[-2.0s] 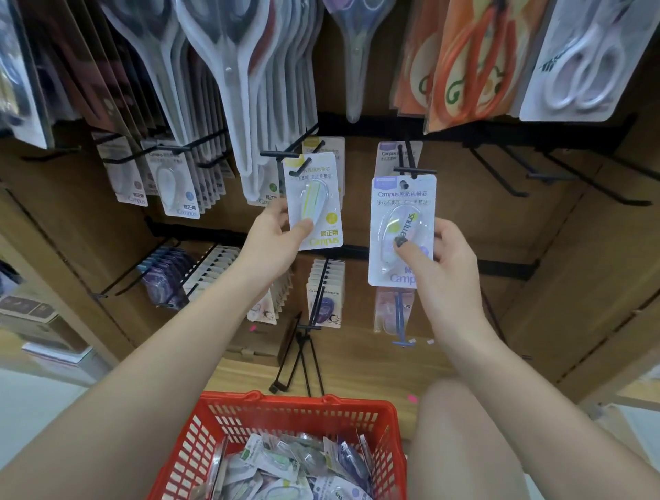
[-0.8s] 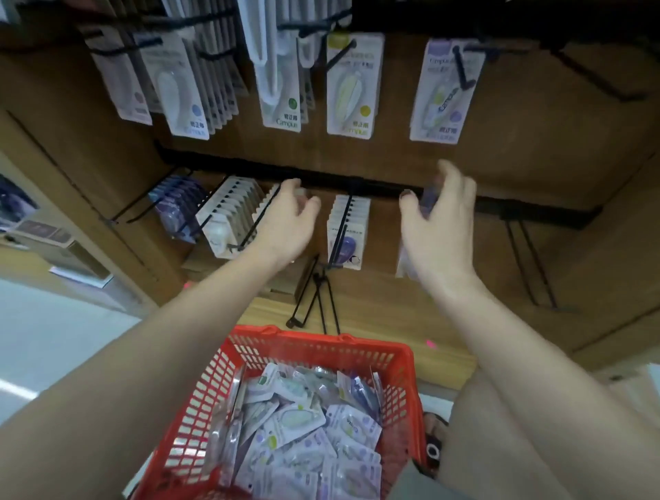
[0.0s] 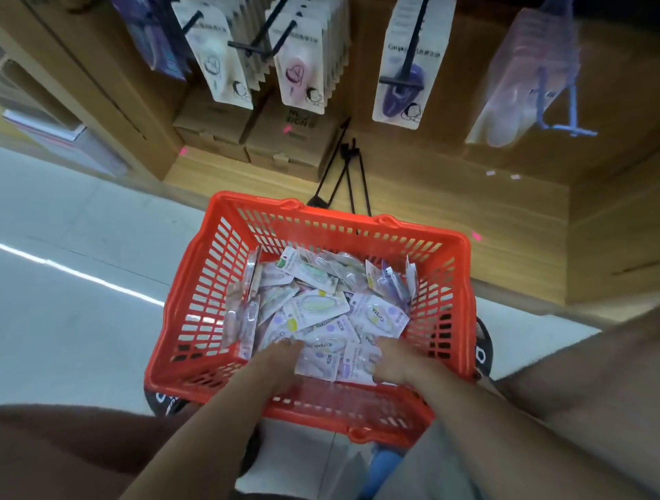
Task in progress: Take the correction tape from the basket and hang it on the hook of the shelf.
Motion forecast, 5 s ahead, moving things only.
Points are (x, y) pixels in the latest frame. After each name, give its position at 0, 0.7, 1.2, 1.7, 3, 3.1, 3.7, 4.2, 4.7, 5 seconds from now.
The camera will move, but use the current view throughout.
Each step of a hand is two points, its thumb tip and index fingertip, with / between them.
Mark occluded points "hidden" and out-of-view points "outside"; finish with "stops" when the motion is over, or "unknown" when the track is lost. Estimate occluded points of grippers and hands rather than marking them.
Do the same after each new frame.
purple correction tape pack: (361, 363) (361, 363) (361, 363) (366, 372) (388, 346) (389, 344) (407, 304) (451, 208) (375, 212) (362, 204)
purple correction tape pack: hidden hidden hidden hidden hidden hidden (365, 282) (360, 176) (314, 178) (305, 180)
blue correction tape pack: (318, 364) (318, 364) (318, 364) (318, 364) (319, 364) (321, 363) (312, 323) (262, 235) (283, 224) (275, 218)
purple correction tape pack: hidden hidden hidden hidden hidden hidden hidden (252, 181) (270, 142) (261, 129)
left hand: (300, 377)/(299, 342) (301, 358)/(310, 329) (307, 348)/(330, 325) (306, 346)/(320, 326) (299, 367)/(316, 345) (301, 367)/(320, 348) (304, 323)/(309, 304) (264, 234)/(257, 219) (322, 188)/(299, 178) (322, 167)/(301, 172)
right hand: (372, 378)/(373, 341) (377, 374)/(375, 340) (378, 376)/(374, 339) (378, 383)/(372, 362) (386, 348)/(387, 331) (389, 346)/(383, 333) (401, 296)/(386, 288) (423, 207)/(395, 188) (366, 217)/(347, 193) (355, 213)/(336, 188)

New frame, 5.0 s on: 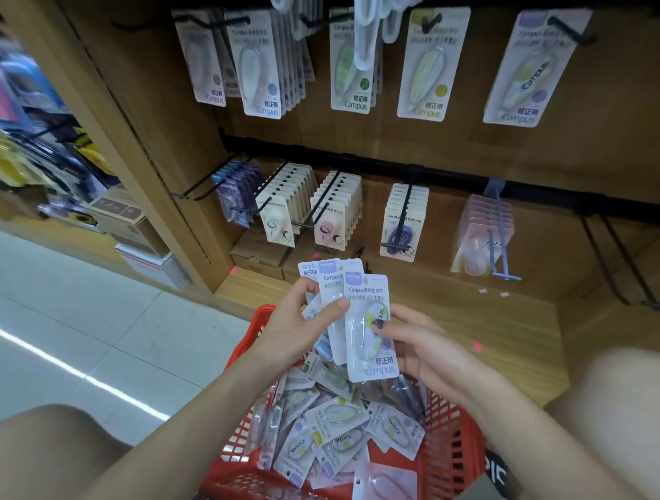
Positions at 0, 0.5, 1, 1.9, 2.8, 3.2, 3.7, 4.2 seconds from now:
purple correction tape pack: (370, 328) (380, 320) (604, 138) (569, 65) outside stops
purple correction tape pack: (335, 304) (339, 295) (404, 197) (446, 173) (463, 166) (571, 124) (568, 114) (566, 113)
blue correction tape pack: (319, 330) (376, 266) (463, 170) (504, 147) (418, 166) (442, 155) (437, 162) (439, 165)
purple correction tape pack: (310, 274) (311, 267) (362, 144) (405, 122) (412, 112) (410, 110) (415, 112) (422, 114)
left hand: (347, 298)/(332, 298) (349, 296)/(330, 291) (409, 197)/(380, 189) (455, 164)/(416, 167) (441, 141)/(410, 158) (428, 149)/(405, 158) (428, 156)/(403, 161) (435, 157)/(408, 164)
right hand: (368, 327)/(355, 309) (378, 324)/(369, 305) (546, 174)/(547, 148) (532, 86)/(532, 107) (467, 182)/(464, 175) (555, 156)/(566, 136) (549, 140)/(574, 126) (552, 133)/(572, 123)

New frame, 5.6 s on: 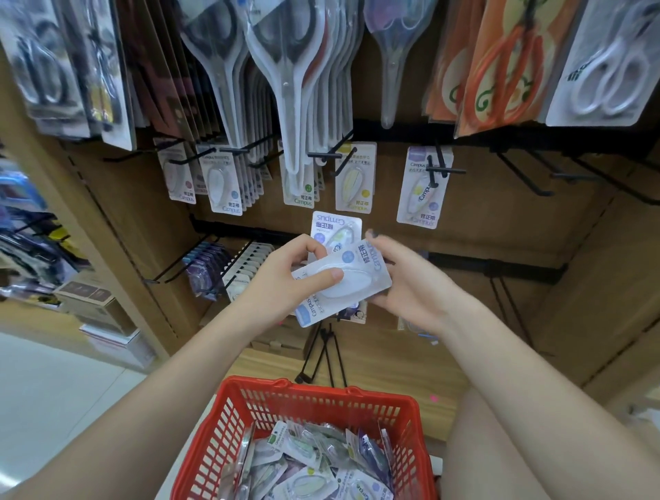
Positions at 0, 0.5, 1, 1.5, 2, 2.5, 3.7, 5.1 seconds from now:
blue correction tape pack: (341, 281) (339, 290) (329, 300) (306, 304) (312, 278) (250, 243) (185, 199) (211, 187)
purple correction tape pack: (336, 233) (344, 239) (360, 254) (399, 238) (357, 275) (374, 263) (423, 234) (424, 192)
left hand: (339, 269)/(324, 267) (333, 280)/(330, 259) (331, 297)/(316, 256) (314, 296)/(297, 264) (317, 253)/(323, 246) (260, 254)/(245, 234) (189, 198)/(174, 191) (206, 188)/(179, 182)
right hand: (363, 242)/(346, 249) (353, 249)/(344, 252) (372, 277)/(368, 237) (414, 265)/(402, 238) (354, 293)/(359, 282) (374, 286)/(380, 272) (415, 255)/(426, 246) (416, 207)/(425, 201)

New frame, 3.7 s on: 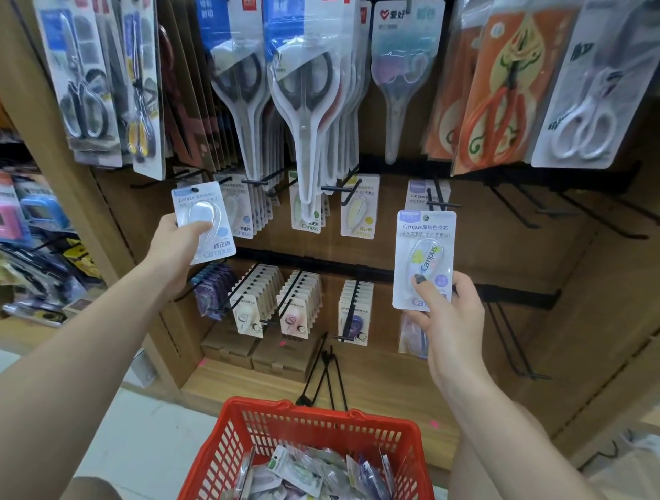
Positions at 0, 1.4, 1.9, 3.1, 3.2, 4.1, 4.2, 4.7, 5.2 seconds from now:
blue correction tape pack: (203, 223) (226, 210) (232, 208) hidden hidden hidden hidden hidden hidden
purple correction tape pack: (424, 260) (422, 220) stops
left hand: (207, 222)/(194, 215) (221, 212)/(195, 206) (225, 217)/(203, 216) outside outside outside outside outside outside
right hand: (417, 279)/(427, 271) (417, 234)/(425, 229) (412, 245)/(433, 253) outside outside outside outside outside outside

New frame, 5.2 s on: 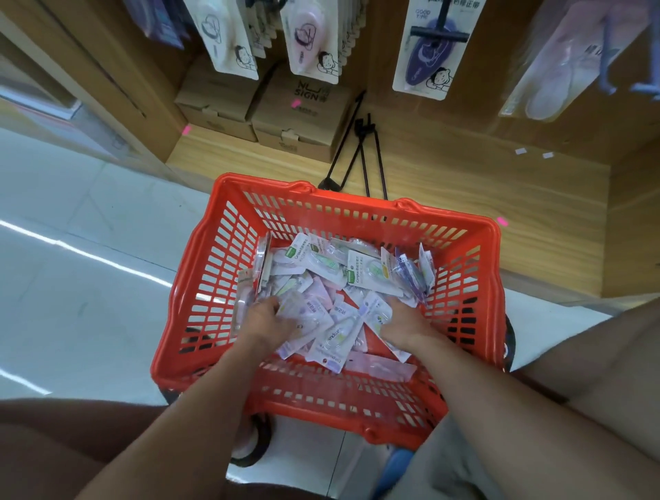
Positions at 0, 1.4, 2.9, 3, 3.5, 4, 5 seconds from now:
purple correction tape pack: (386, 325) (372, 336) (642, 165) (605, 173) hidden hidden hidden
yellow correction tape pack: (338, 338) (325, 334) (382, 44) (368, 44) hidden hidden hidden
left hand: (292, 320)/(284, 313) (317, 344)/(324, 315) (450, 45)/(444, 68) (431, 51)/(425, 72) unknown
right hand: (387, 326)/(379, 293) (375, 341)/(383, 329) (578, 181)/(582, 201) (557, 181)/(535, 193) unknown

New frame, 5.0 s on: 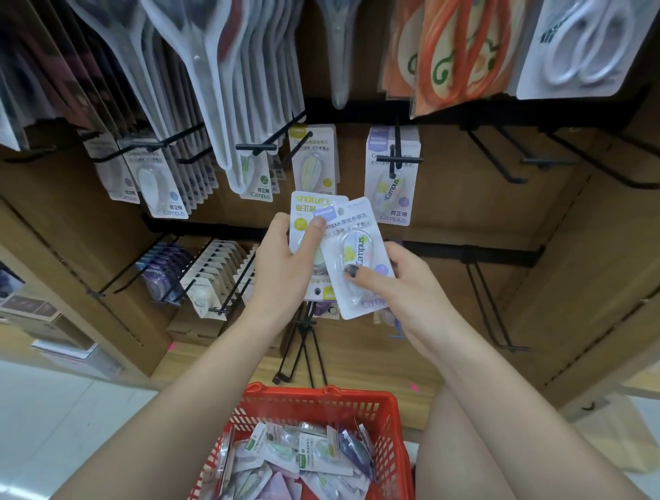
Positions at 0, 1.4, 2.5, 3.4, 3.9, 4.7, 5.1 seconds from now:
purple correction tape pack: (357, 258) (388, 184) stops
yellow correction tape pack: (312, 239) (315, 237) (348, 280) (308, 289) (309, 274) (274, 213) (273, 217)
purple correction tape pack: hidden (352, 253) (344, 221) (381, 273) (366, 233) (380, 232) (381, 235)
left hand: (317, 217)/(311, 236) (305, 208)/(307, 225) (344, 277)/(328, 275) (295, 281)/(282, 288) (304, 270)/(293, 281) (260, 209)/(270, 216) (257, 212)/(267, 222)
right hand: (349, 271)/(351, 256) (356, 241)/(358, 251) (361, 254)/(359, 239) (373, 260)/(356, 253) (358, 249)/(351, 229) (384, 224)/(380, 215) (391, 227)/(387, 225)

